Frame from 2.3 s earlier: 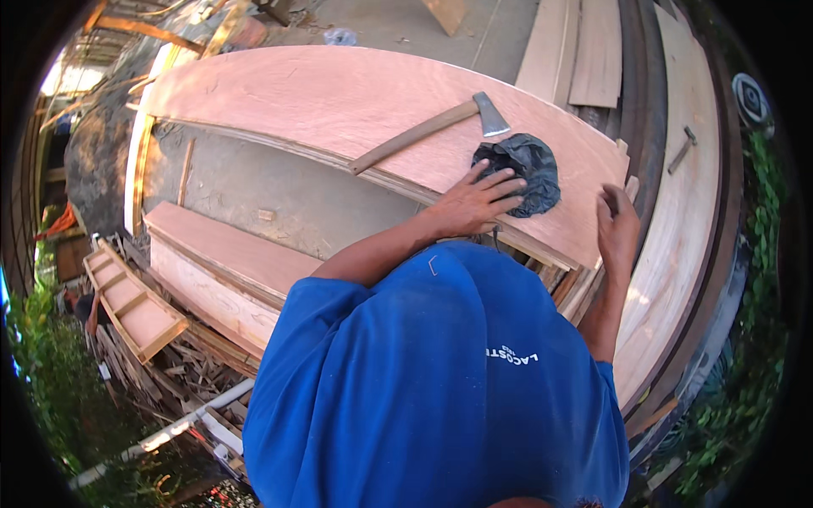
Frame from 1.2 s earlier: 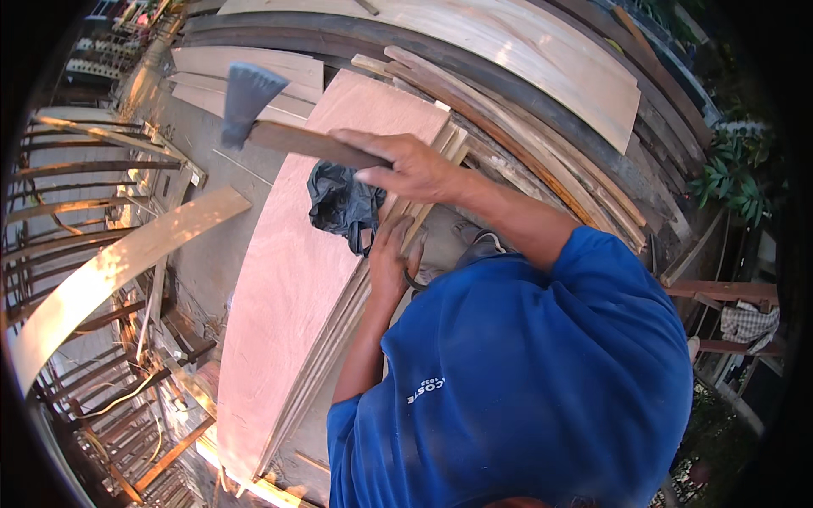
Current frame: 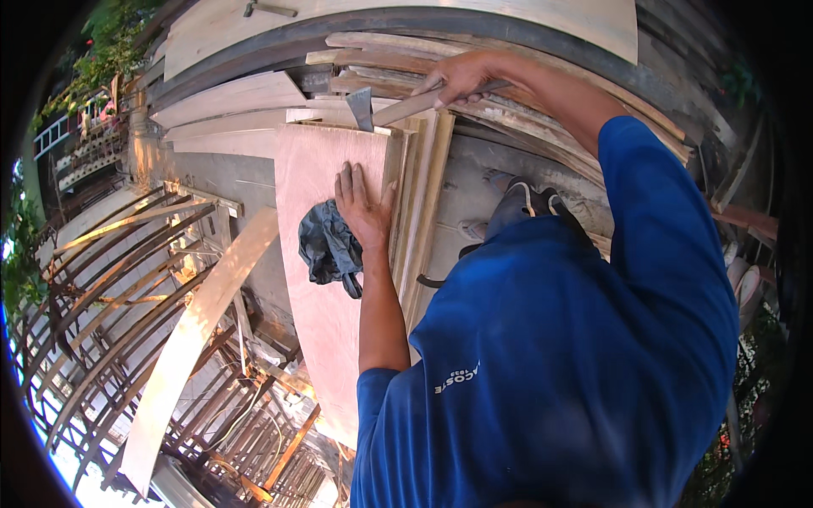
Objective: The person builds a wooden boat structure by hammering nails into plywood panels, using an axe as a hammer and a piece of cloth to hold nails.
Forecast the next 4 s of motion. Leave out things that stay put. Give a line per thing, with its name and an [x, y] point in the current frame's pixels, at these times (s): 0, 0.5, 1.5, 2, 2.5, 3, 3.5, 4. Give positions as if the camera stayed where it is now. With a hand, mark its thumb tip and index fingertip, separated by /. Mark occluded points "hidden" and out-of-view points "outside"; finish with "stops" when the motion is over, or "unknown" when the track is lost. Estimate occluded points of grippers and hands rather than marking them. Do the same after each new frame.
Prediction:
wooden-handled axe: [406, 108] [444, 105] [428, 118] [442, 104] [424, 124] [451, 150] [463, 148] [437, 116]
black plastic bag: [330, 244] [330, 244] [330, 244] [330, 244] [330, 244] [330, 244] [330, 244] [343, 227]
left hand: [390, 185]/[358, 164] [392, 189]/[358, 168] [392, 189]/[358, 168] [393, 192]/[361, 171] [391, 190]/[362, 171] [395, 187]/[368, 167] [391, 192]/[364, 178] [342, 247]/[334, 244]
right hand: [438, 105]/[417, 98] [470, 117]/[454, 95] [461, 120]/[439, 101] [469, 127]/[456, 102] [472, 149]/[441, 122] [510, 148]/[471, 134] [510, 150]/[479, 135] [475, 140]/[458, 112]

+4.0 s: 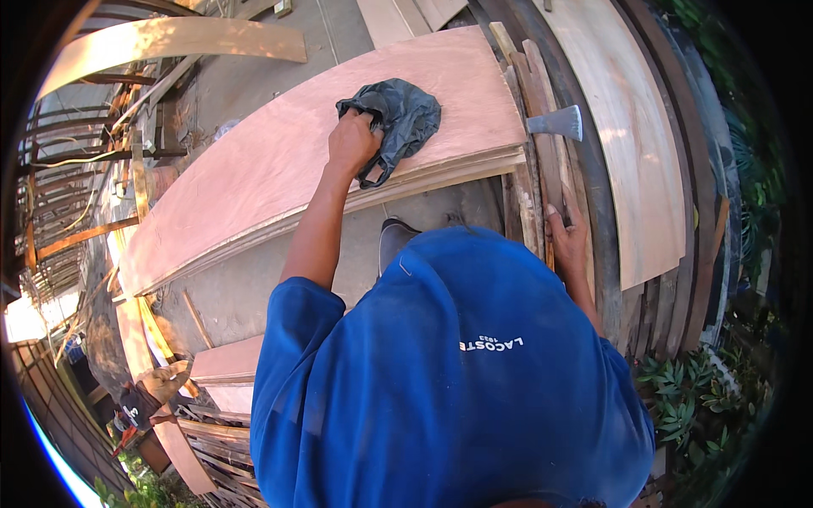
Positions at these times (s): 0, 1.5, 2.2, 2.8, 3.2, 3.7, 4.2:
wooden-handled axe: [550, 171] [555, 183] [547, 161] [587, 182] [577, 170] [547, 174] [561, 201]
left hand: [374, 131]/[369, 120] [493, 127]/[492, 125] [499, 139]/[499, 134] [469, 156]/[481, 120] [464, 154]/[474, 119] [465, 153]/[475, 120] [469, 156]/[480, 123]
right hand: [550, 210]/[559, 187] [550, 228]/[565, 203] [554, 221]/[565, 184] [580, 204]/[590, 188] [571, 193]/[578, 180] [547, 205]/[560, 180] [568, 249]/[575, 218]

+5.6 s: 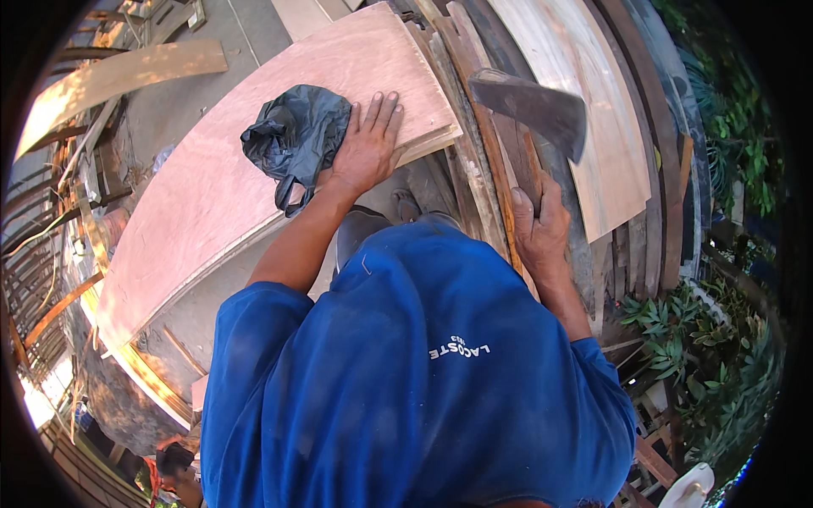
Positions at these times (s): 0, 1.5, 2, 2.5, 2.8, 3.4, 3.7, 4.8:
wooden-handled axe: [523, 146] [470, 147] [474, 133] [485, 125] [471, 130] [478, 130] [475, 134] [223, 247]
black plastic bag: [296, 137] [296, 137] [314, 114] [324, 113] [313, 126] [291, 144] stops
handful of nails: hidden hidden hidden hidden hidden [264, 124] [195, 182] [169, 241]
left hand: [399, 149]/[398, 107] [402, 148]/[392, 107] [314, 129]/[298, 118] [319, 129]/[326, 108] [306, 127]/[314, 115] [266, 124]/[264, 117] [195, 180]/[196, 173] [160, 255]/[160, 248]
right hand: [510, 191]/[522, 169] [484, 181]/[496, 173] [482, 167]/[488, 156] [488, 160]/[492, 157] [484, 165]/[487, 161] [482, 165]/[483, 166] [479, 163]/[483, 176] [245, 274]/[257, 262]

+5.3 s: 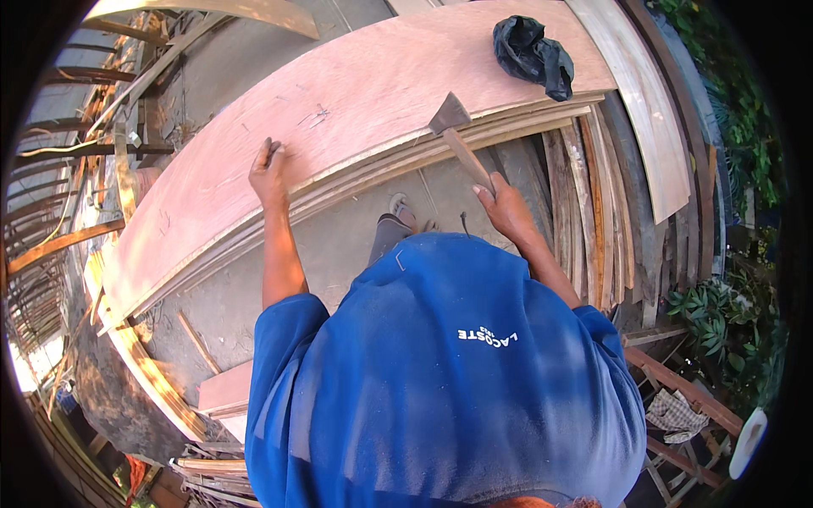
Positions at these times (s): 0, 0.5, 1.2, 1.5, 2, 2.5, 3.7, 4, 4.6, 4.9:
wooden-handled axe: [466, 155] [468, 183] [379, 151] [373, 113] [379, 146] [439, 190] [193, 246] [171, 246] [225, 227] [266, 205]
left hand: [276, 146]/[271, 139] [336, 145]/[336, 142] [350, 143]/[347, 137] [303, 155]/[296, 137] [287, 146]/[293, 139] [268, 165]/[267, 162] [194, 244]/[194, 241] [188, 255]/[181, 248] [173, 232]/[171, 223] [170, 227]/[170, 224]
right hand: [477, 189]/[490, 188] [484, 216]/[494, 218] [412, 176]/[426, 164] [397, 160]/[409, 140] [410, 161]/[421, 150] [456, 223]/[468, 222] [211, 254]/[216, 239] [189, 261]/[191, 244] [244, 240]/[252, 227] [281, 225]/[294, 222]

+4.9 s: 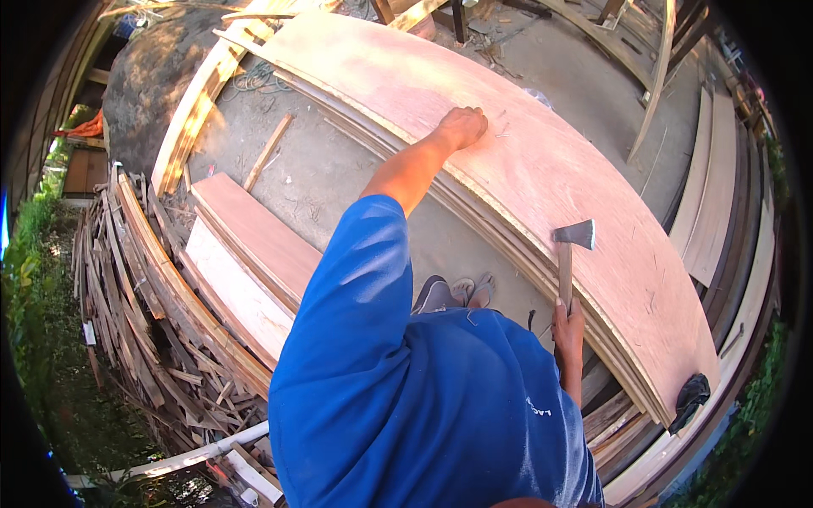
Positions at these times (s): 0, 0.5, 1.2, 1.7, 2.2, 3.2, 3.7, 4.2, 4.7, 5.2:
wooden-handled axe: [565, 269] [545, 217] [358, 67] [364, 76] [354, 75] [362, 66] [390, 109] [532, 226] [515, 142] [328, 58]
left hand: [474, 122]/[475, 120] [365, 113]/[365, 110] [345, 88]/[347, 85] [338, 90]/[342, 88] [345, 90]/[347, 87] [326, 101]/[327, 79] [357, 88]/[359, 78] [502, 148]/[504, 144] [431, 107]/[435, 103] [271, 63]/[274, 62]
right hand: [558, 298]/[558, 303] [542, 248]/[543, 254] [361, 95]/[375, 95] [362, 99]/[375, 102] [356, 96]/[370, 98] [353, 92]/[367, 91] [393, 137]/[409, 136] [502, 239]/[502, 252] [493, 163]/[492, 179] [321, 75]/[328, 82]

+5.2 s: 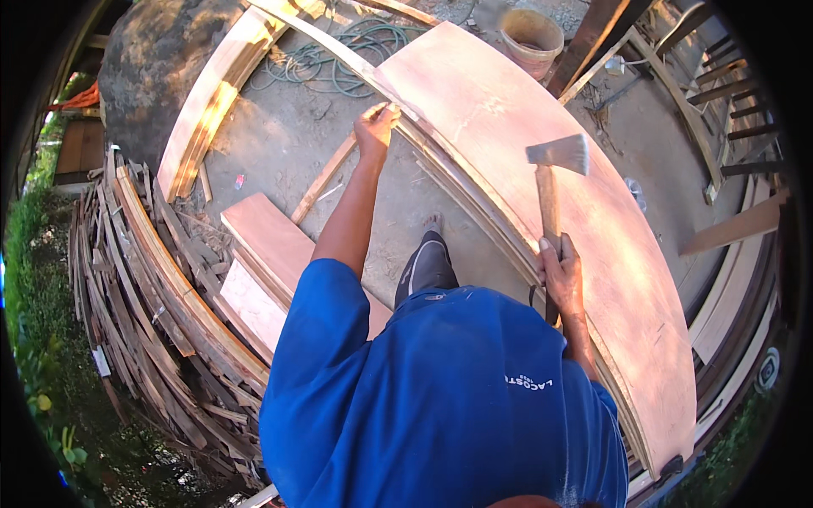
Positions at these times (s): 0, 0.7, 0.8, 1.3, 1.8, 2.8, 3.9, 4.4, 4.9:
wooden-handled axe: [549, 203] [410, 78] [397, 61] [403, 48] [392, 83] [556, 277] [559, 265] [559, 266] [546, 276]
left hand: [390, 106]/[389, 103] [373, 79]/[372, 79] [374, 79]/[373, 78] [361, 95]/[360, 84] [365, 155]/[365, 148] unknown
right hand: [542, 241]/[545, 250] [417, 108]/[431, 112] [406, 94]/[421, 93] [394, 83]/[410, 79] [401, 110]/[417, 109] [521, 262]/[525, 274] [532, 241]/[533, 250] [531, 240]/[534, 250] [526, 245]/[535, 264]

